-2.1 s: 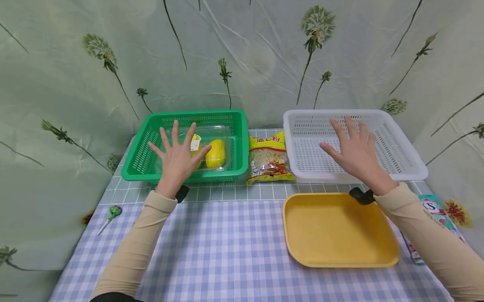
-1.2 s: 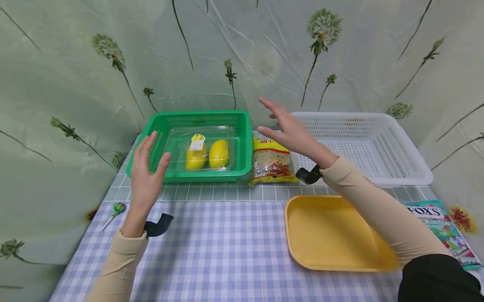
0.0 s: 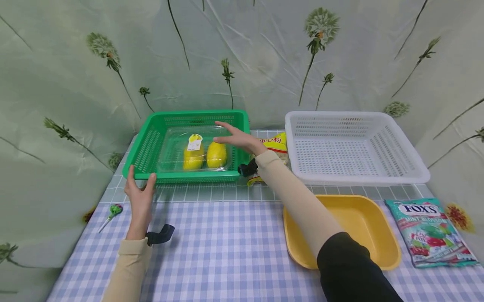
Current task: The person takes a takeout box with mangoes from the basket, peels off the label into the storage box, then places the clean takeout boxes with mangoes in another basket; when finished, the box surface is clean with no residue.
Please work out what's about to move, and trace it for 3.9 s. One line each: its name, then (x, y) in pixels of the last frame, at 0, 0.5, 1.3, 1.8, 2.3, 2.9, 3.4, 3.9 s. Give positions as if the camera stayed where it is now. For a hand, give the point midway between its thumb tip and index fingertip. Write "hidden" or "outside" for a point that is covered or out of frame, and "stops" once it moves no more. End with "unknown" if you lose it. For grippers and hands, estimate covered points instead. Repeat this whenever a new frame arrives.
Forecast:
clear takeout box with mangoes: (197, 148) (196, 149) (194, 139) (200, 141) (209, 179) (218, 223) (222, 222) (219, 220)
yellow and white label: (194, 142) (194, 142) (193, 129) (202, 133) (211, 169) (215, 215) (218, 218) (217, 212)
right hand: (212, 130) (211, 139) (219, 128) (234, 131) (248, 166) (250, 203) (247, 210) (246, 208)

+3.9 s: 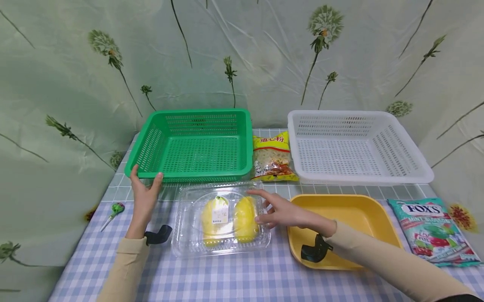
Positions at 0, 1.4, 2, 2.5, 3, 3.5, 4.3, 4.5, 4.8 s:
yellow and white label: (220, 211) (220, 210) (220, 210) (220, 210) (219, 210) (220, 211) (238, 204) (259, 198) (294, 197)
left hand: (142, 169) (192, 206) stops
right hand: (249, 207) (254, 197) (228, 195) (217, 199) (215, 201) (216, 205) (235, 195) (255, 189) (290, 187)

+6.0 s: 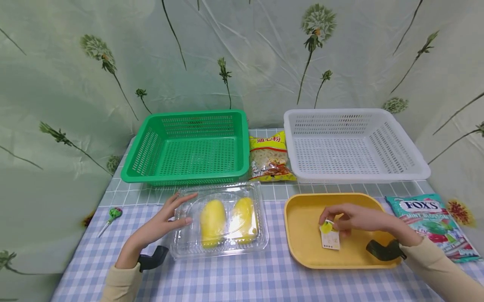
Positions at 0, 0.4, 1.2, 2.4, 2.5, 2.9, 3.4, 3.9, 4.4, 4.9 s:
clear takeout box with mangoes: (219, 220) (219, 220) (219, 219) (236, 225) (244, 219) (277, 178) (308, 137) (329, 126) (345, 132) (342, 145)
right hand: (327, 228) (330, 226) (353, 182) (359, 176) stops

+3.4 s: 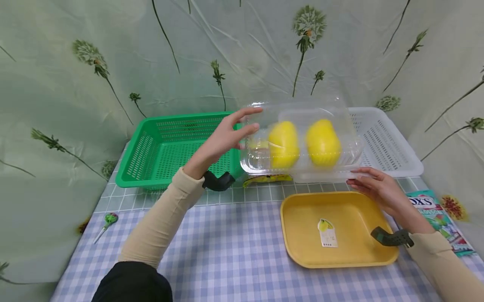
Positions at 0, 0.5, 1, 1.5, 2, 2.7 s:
clear takeout box with mangoes: (299, 138) (321, 126) (338, 131) (335, 144) (333, 147) (333, 147)
left hand: (259, 117) (285, 103) (309, 109) (311, 122) (314, 125) (306, 112)

